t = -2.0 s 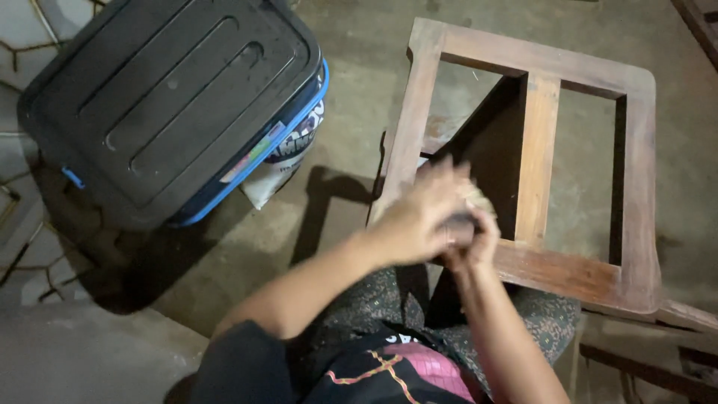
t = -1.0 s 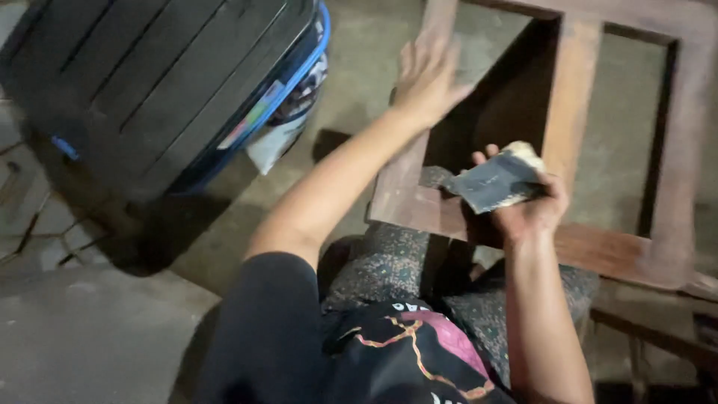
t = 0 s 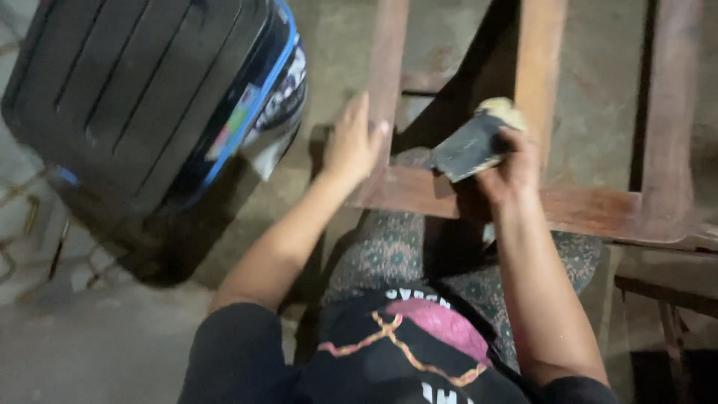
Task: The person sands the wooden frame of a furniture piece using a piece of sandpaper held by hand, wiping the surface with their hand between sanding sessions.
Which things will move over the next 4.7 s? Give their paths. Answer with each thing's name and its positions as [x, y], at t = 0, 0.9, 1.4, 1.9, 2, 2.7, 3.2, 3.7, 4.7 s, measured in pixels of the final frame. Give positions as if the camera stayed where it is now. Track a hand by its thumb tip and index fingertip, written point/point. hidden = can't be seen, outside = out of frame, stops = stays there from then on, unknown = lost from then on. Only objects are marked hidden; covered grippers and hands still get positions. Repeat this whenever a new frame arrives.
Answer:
dark gray sandpaper piece: [476, 144] [411, 69] [401, 60] [406, 69] [406, 39] outside [406, 45] [409, 88] [403, 65]
left hand: [384, 123]/[362, 90] [405, 145]/[372, 90] [406, 171]/[384, 124] [403, 167]/[383, 120] [402, 167]/[382, 120] [402, 166]/[380, 117] [400, 160]/[381, 113] [377, 112]/[353, 86] [379, 42]/[375, 61]
right hand: [504, 125]/[501, 116] [398, 83]/[401, 79] [403, 59]/[412, 40] [403, 74]/[408, 55] [406, 37]/[409, 30] [409, 4]/[405, 10] [403, 51]/[399, 65] [414, 94]/[414, 105] [401, 73]/[401, 52]

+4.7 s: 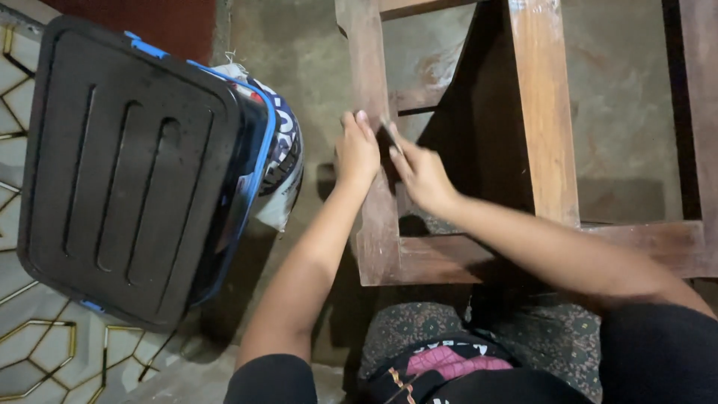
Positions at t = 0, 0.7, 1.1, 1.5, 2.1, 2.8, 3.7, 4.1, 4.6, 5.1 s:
dark gray sandpaper piece: [390, 135] [384, 69] [387, 85] [385, 69] [389, 102] [424, 164] [429, 128] [442, 161] [433, 149] [429, 149]
left hand: [360, 114]/[360, 128] [359, 116]/[359, 131] [361, 116]/[359, 125] [359, 113]/[355, 118] [359, 110]/[353, 113] [358, 111]/[348, 111] [356, 112]/[347, 114] [384, 111]/[365, 92] [406, 145]/[393, 155] [372, 130]/[351, 112]
right hand: [391, 145]/[385, 120] [384, 76]/[386, 87] [388, 86]/[386, 92] [382, 78]/[381, 82] [387, 120]/[389, 132] [426, 152]/[421, 155] [428, 151]/[439, 135] [446, 184]/[455, 167] [438, 171]/[438, 143] [431, 153]/[439, 143]

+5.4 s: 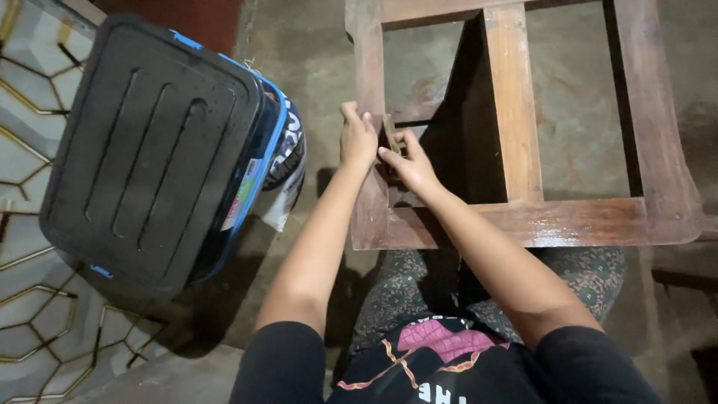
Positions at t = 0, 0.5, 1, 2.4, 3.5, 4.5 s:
dark gray sandpaper piece: [389, 135] [389, 120] [388, 88] [391, 118] [387, 108] [385, 73]
left hand: [366, 114]/[357, 105] [367, 119]/[359, 110] [367, 118]/[360, 109] [373, 117]/[362, 90] stops
right hand: [379, 149]/[388, 139] [384, 117]/[387, 107] [382, 94]/[381, 101] [388, 122]/[387, 144] [382, 107]/[385, 94] [383, 76]/[386, 70]

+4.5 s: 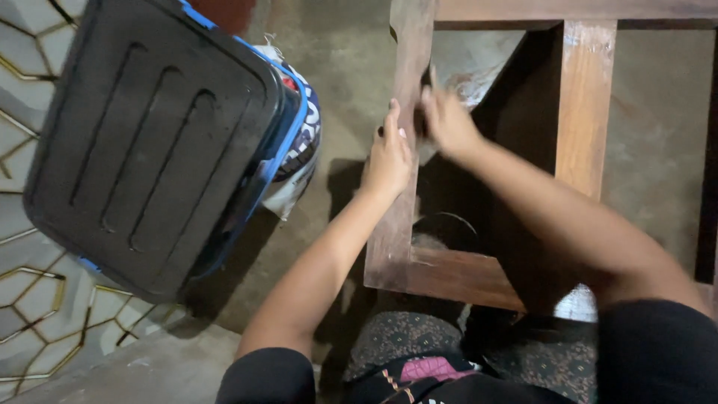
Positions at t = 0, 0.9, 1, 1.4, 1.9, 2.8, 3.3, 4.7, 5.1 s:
dark gray sandpaper piece: [427, 88] [425, 106] [429, 98] [421, 148] [419, 157] [427, 102] [434, 61] [425, 141] [430, 81]
right hand: [425, 94]/[428, 82] [422, 119]/[427, 102] [422, 100]/[426, 87] [415, 160]/[417, 147] [417, 164]/[421, 148] [420, 107]/[423, 85] [429, 69]/[423, 81] [421, 147]/[416, 162] [423, 90]/[420, 96]

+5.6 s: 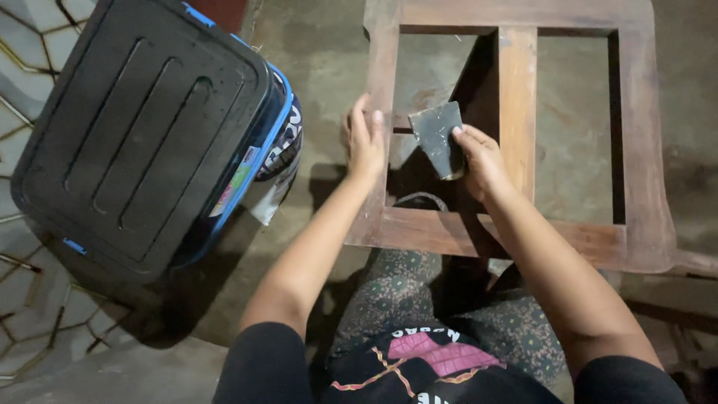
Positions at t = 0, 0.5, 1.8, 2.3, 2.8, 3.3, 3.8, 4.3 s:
dark gray sandpaper piece: [439, 138] [396, 90] [402, 130] [386, 214] [396, 222] [386, 225] [430, 226] [468, 244]
wooden furniture frame: [510, 126] [510, 126] [510, 126] [510, 126] [502, 144] [495, 147] [501, 158] [486, 152]
left hand: [377, 112]/[367, 96] [397, 107]/[392, 78] [385, 147]/[398, 126] [389, 242]/[390, 210] [390, 242]/[413, 212] [383, 240]/[402, 213] [446, 235]/[433, 214] [503, 218]/[492, 217]
right hand: [451, 129]/[446, 129] [481, 109]/[496, 91] [497, 111]/[525, 102] [592, 196]/[605, 176] [680, 214]/[694, 202] [663, 213]/[670, 204] [668, 207]/[661, 209] [661, 217]/[654, 221]

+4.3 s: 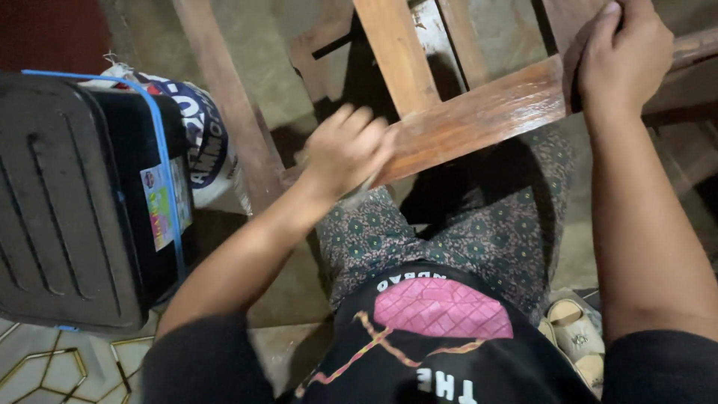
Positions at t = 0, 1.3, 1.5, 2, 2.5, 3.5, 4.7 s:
dark gray sandpaper piece: [365, 180] [314, 201] [414, 165] [335, 186] [529, 117] [362, 189] [232, 119]
wooden furniture frame: [393, 34] [401, 51] [391, 36] [399, 8] [396, 16] [389, 21] outside
left hand: [390, 129]/[379, 133] [343, 157]/[321, 166] [455, 100]/[443, 102] [354, 152]/[336, 167] [567, 55]/[557, 56] [381, 127]/[369, 140] [230, 79]/[210, 85]
right hand: [618, 10]/[614, 20] [599, 35]/[607, 51] [615, 26]/[616, 44] [627, 4]/outside outside outside [379, 82]/[405, 25]

